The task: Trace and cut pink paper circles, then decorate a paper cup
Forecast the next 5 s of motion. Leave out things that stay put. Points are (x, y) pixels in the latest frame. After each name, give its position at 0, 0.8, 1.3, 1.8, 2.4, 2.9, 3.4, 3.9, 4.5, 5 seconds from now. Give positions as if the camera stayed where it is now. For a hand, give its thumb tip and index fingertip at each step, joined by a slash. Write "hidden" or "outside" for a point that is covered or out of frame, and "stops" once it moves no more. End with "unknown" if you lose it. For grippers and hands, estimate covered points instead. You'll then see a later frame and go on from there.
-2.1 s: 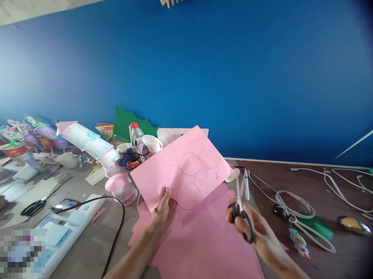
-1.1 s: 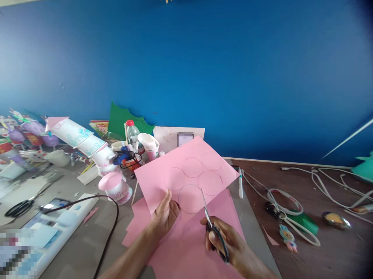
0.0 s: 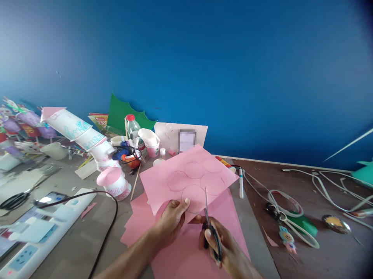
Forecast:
pink paper sheet with traced circles: (189, 181) (188, 181) (186, 183) (185, 184) (183, 185) stops
black-handled scissors: (207, 222) (210, 220) stops
left hand: (191, 196)/(188, 216) (197, 207)/(195, 228) (200, 212)/(195, 231) (202, 213)/(199, 233) (202, 213)/(198, 236) (201, 212)/(196, 235) (200, 211)/(194, 236) (199, 211)/(195, 236) (199, 211)/(196, 236) (198, 213)/(190, 238)
right hand: (205, 225)/(195, 223) (209, 222)/(200, 223) (210, 222)/(204, 230) (210, 221)/(203, 229) (209, 221)/(201, 223) (209, 223)/(201, 219) (209, 223)/(204, 221) (210, 223)/(204, 221) stops

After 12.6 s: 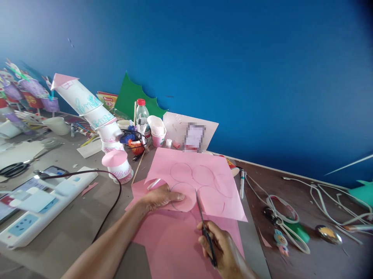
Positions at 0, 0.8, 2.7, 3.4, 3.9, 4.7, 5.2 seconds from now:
pink paper sheet with traced circles: (195, 182) (198, 184) (198, 188) (203, 186) hidden hidden (208, 192)
black-handled scissors: (203, 225) (203, 227) (203, 226) (207, 221) (206, 218) (200, 215) (195, 210)
left hand: (184, 197)/(183, 194) (182, 200)/(181, 201) (183, 206)/(180, 206) (184, 194)/(188, 200) unknown
right hand: (198, 232)/(197, 235) (197, 234)/(195, 235) (201, 236)/(195, 237) (206, 230)/(198, 229) (204, 225)/(197, 220) (202, 216)/(190, 219) (191, 215)/(187, 212)

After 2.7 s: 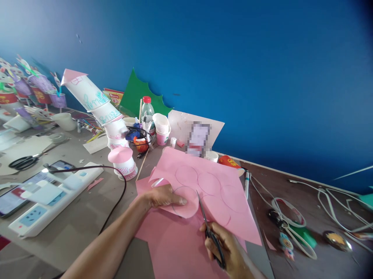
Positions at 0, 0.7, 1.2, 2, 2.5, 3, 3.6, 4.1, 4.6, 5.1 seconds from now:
pink paper sheet with traced circles: (203, 188) (208, 186) hidden hidden (213, 191) (215, 191) (216, 191) stops
black-handled scissors: (207, 226) (211, 220) (211, 218) (205, 214) (200, 209) (203, 207) (204, 207) (204, 207) (204, 209) (204, 210)
left hand: (187, 205)/(184, 204) (188, 193)/(192, 199) unknown
right hand: (206, 235)/(199, 236) (210, 229)/(202, 228) (208, 224)/(201, 219) (208, 216)/(194, 217) (196, 214)/(191, 210) (203, 208)/(194, 209) (203, 210)/(194, 211) (202, 211)/(193, 212) (202, 214)/(195, 215) (201, 215)/(196, 216)

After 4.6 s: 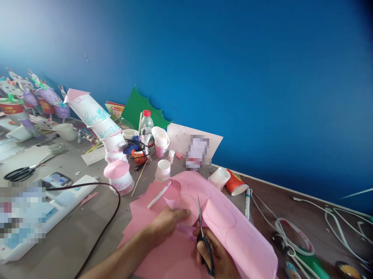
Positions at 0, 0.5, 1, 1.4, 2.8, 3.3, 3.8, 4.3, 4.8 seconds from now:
pink paper sheet with traced circles: (217, 211) (216, 212) (215, 214) (215, 214) (218, 215) (209, 206) (205, 209) (207, 206) (208, 204)
black-handled scissors: (202, 232) (202, 234) (202, 234) (202, 235) hidden hidden (220, 240) (210, 240) (209, 237)
left hand: (189, 212)/(181, 219) (186, 212)/(182, 220) (188, 214)/(188, 219) (186, 213)/(184, 222) (185, 213)/(187, 218) (184, 207)/(185, 216) (185, 207)/(183, 215) (188, 211)/(189, 214) (185, 209)/(188, 208)

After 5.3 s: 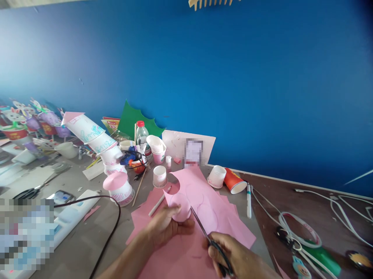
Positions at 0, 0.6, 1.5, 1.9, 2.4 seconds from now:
black-handled scissors: (209, 240) (206, 234) (205, 230) (205, 229) (202, 227)
left hand: (181, 205)/(186, 209) (183, 208)/(190, 217) (190, 213)/(189, 223) (188, 214)/(187, 216) (185, 213)/(181, 213)
right hand: (206, 245)/(211, 257) (205, 236)/(203, 247) (203, 238)/(200, 242) (202, 237)/(200, 240) (200, 233)/(198, 236)

